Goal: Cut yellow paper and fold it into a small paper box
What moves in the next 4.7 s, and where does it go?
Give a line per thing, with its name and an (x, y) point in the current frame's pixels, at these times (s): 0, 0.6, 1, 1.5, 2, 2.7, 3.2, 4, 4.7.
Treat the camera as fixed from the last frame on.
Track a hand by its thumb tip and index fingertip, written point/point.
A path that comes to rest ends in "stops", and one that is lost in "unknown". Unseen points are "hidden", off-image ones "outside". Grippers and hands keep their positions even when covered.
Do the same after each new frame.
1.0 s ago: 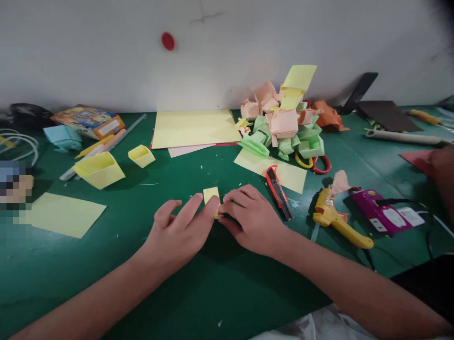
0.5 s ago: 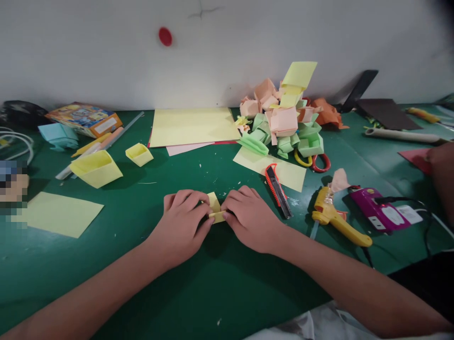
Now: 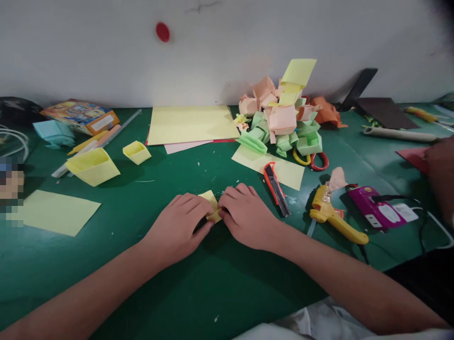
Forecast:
small folded yellow paper strip: (211, 205) (210, 204) (210, 203) (210, 202) (208, 203) (216, 220) (220, 229) (217, 221) (213, 222)
left hand: (210, 219)/(210, 219) (209, 216)/(210, 220) (211, 221)/(210, 220) (209, 217)/(210, 216) (206, 217)/(212, 211) (215, 220)/(212, 219) (211, 219)/(210, 227) (212, 216)/(211, 215) (204, 209)/(206, 211)
right hand: (223, 209)/(224, 213) (222, 208)/(224, 208) (222, 207)/(219, 208) (220, 216)/(217, 211) (217, 210)/(214, 211) (224, 214)/(221, 218) (221, 219)/(219, 219) (220, 215)/(221, 215) (221, 210)/(216, 213)

